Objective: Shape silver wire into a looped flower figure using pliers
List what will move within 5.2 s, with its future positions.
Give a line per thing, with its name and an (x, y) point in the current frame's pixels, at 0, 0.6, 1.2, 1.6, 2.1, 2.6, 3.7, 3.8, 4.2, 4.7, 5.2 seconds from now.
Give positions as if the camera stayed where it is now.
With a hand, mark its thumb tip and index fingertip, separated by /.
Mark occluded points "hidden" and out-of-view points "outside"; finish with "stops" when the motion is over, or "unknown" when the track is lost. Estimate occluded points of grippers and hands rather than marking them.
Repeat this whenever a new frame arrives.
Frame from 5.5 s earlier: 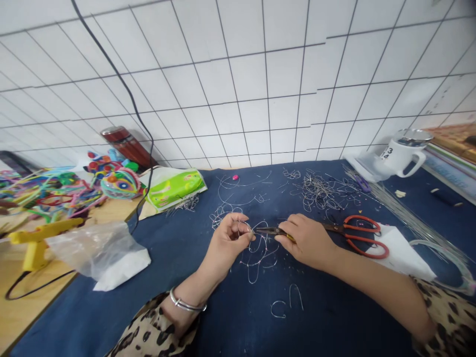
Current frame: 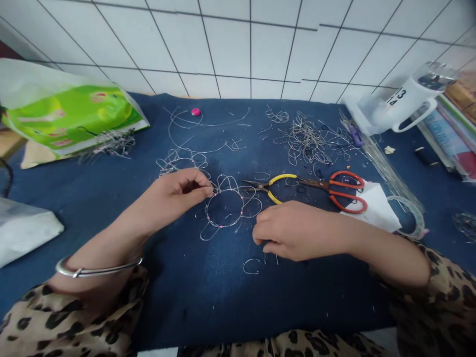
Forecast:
yellow-handled pliers: (268, 186) (268, 186) (268, 186) (268, 186) (268, 186) (268, 186) (269, 187) (269, 187) (275, 188) (280, 181) (281, 188)
small curved wire piece: (251, 266) (251, 266) (238, 263) (244, 207) (239, 211) (238, 193) (224, 194) (225, 190) stops
left hand: (214, 192)/(213, 190) (210, 194)/(210, 196) (207, 190)/(208, 191) (199, 177)/(203, 174) (236, 213)/(235, 215) (221, 197)/(222, 206) (216, 199)/(214, 209) (216, 196)/(214, 205) (215, 195)/(215, 203) (214, 191)/(212, 198) (214, 189)/(213, 191)
right hand: (268, 249)/(267, 251) (256, 267)/(254, 263) (245, 260)/(244, 260) (252, 206)/(253, 208) (246, 208)/(248, 209) (261, 192)/(258, 195) (274, 206)/(268, 178) (275, 205)/(271, 181) (288, 196)/(283, 188) (282, 188)/(286, 183) (280, 197)/(286, 187)

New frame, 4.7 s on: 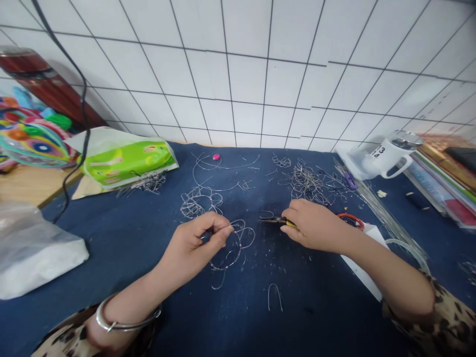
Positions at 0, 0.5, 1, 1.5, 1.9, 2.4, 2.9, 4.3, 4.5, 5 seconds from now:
yellow-handled pliers: (283, 221) (285, 228) (274, 248) (266, 262) (283, 256) (285, 256) (283, 256) (277, 260) stops
small curved wire piece: (236, 227) (236, 228) (229, 221) (233, 227) (255, 227) (260, 229) (258, 231) (255, 237) (254, 234) (259, 231)
left hand: (229, 230)/(227, 237) (229, 229)/(228, 230) (223, 219)/(221, 225) (224, 227)/(226, 227) (246, 223)/(249, 222) (248, 229)/(251, 229) (249, 234)/(256, 234) (248, 231)/(252, 231) (247, 230)/(252, 230) (250, 231)/(260, 226)
right hand: (285, 228)/(289, 223) (284, 237)/(289, 227) (271, 260)/(273, 246) (272, 260)/(261, 281) (291, 253)/(275, 274) (292, 250)/(279, 272) (291, 252)/(278, 274) (280, 267)/(280, 274) (281, 263)/(282, 274) (285, 260)/(280, 279)

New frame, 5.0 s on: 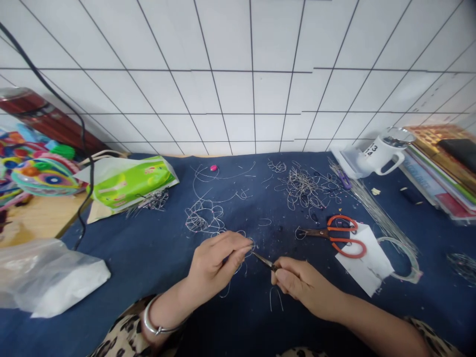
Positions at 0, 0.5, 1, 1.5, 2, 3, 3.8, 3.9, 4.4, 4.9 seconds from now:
yellow-handled pliers: (273, 267) (273, 268) (274, 270) (276, 271) (276, 269) (275, 271) (254, 223) (245, 223) (240, 219) (241, 219)
small curved wire piece: (252, 249) (253, 246) (254, 244) (255, 244) (254, 246) (247, 254) (234, 240) (232, 238) (232, 233) (231, 230)
left hand: (245, 249)/(253, 245) (248, 251)/(252, 253) (248, 251)/(253, 253) (250, 253)/(255, 254) (246, 254)/(251, 255) (239, 250)/(246, 254) (228, 238)/(232, 238) (227, 237)/(230, 238) (229, 231)/(232, 234) (224, 226)/(227, 226)
right hand: (277, 271)/(275, 286) (280, 271)/(271, 286) (281, 272)/(272, 289) (284, 271)/(273, 290) (283, 269)/(280, 292) (279, 272)/(280, 294) (250, 238)/(249, 232) (239, 236)/(238, 229) (239, 233)/(234, 228) (240, 229)/(236, 227)

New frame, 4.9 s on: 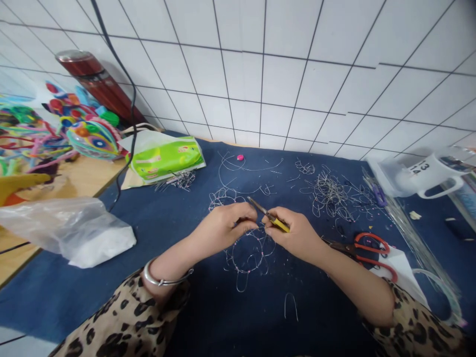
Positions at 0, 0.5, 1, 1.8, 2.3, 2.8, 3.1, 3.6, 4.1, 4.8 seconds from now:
yellow-handled pliers: (272, 218) (268, 220) (272, 216) (271, 214) (274, 211) (278, 209) (279, 208) (281, 207) (283, 204) (283, 203)
silver wire flower: (248, 254) (248, 254) (249, 253) (251, 253) (253, 256) (254, 251) (254, 250) (255, 247) (254, 242) (255, 241)
left hand: (254, 222)/(257, 222) (241, 225)/(244, 226) (240, 224)/(247, 221) (241, 235)/(249, 218) (243, 223)/(248, 221) (240, 216)/(246, 218) (242, 219)/(244, 218) (242, 220)/(243, 220) (238, 218)/(245, 216) (240, 216)/(246, 214)
right hand: (270, 229)/(266, 226) (268, 229)/(263, 227) (270, 227)/(264, 222) (265, 225)/(263, 219) (266, 224)/(265, 217) (267, 222)/(268, 214) (268, 221)/(268, 213) (271, 219)/(271, 210) (273, 216)/(273, 207) (273, 214)/(274, 205)

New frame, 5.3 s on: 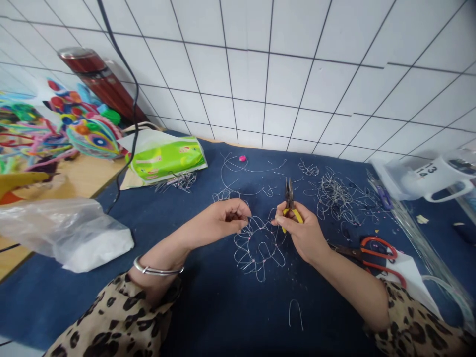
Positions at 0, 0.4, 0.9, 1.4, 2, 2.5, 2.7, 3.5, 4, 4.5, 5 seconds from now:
yellow-handled pliers: (290, 206) (290, 207) (291, 207) (291, 206) (291, 206) (290, 209) (288, 211) (278, 219) (281, 217) stops
left hand: (248, 224)/(250, 220) (247, 227)/(251, 221) (256, 233)/(262, 228) (255, 235)/(258, 232) (255, 235)/(255, 233) (257, 234)/(262, 229) (257, 234)/(262, 230) (258, 236)/(261, 231) (260, 233)/(265, 229) (262, 225)/(265, 223) (261, 219)/(260, 223)
right hand: (279, 217)/(280, 208) (280, 218)/(281, 209) (282, 220)/(282, 209) (282, 219)/(283, 209) (282, 220)/(282, 209) (281, 220)/(280, 211) (279, 223)/(277, 214) (273, 227)/(268, 220) (274, 226)/(271, 219) (273, 229)/(269, 221) (276, 228)/(271, 217)

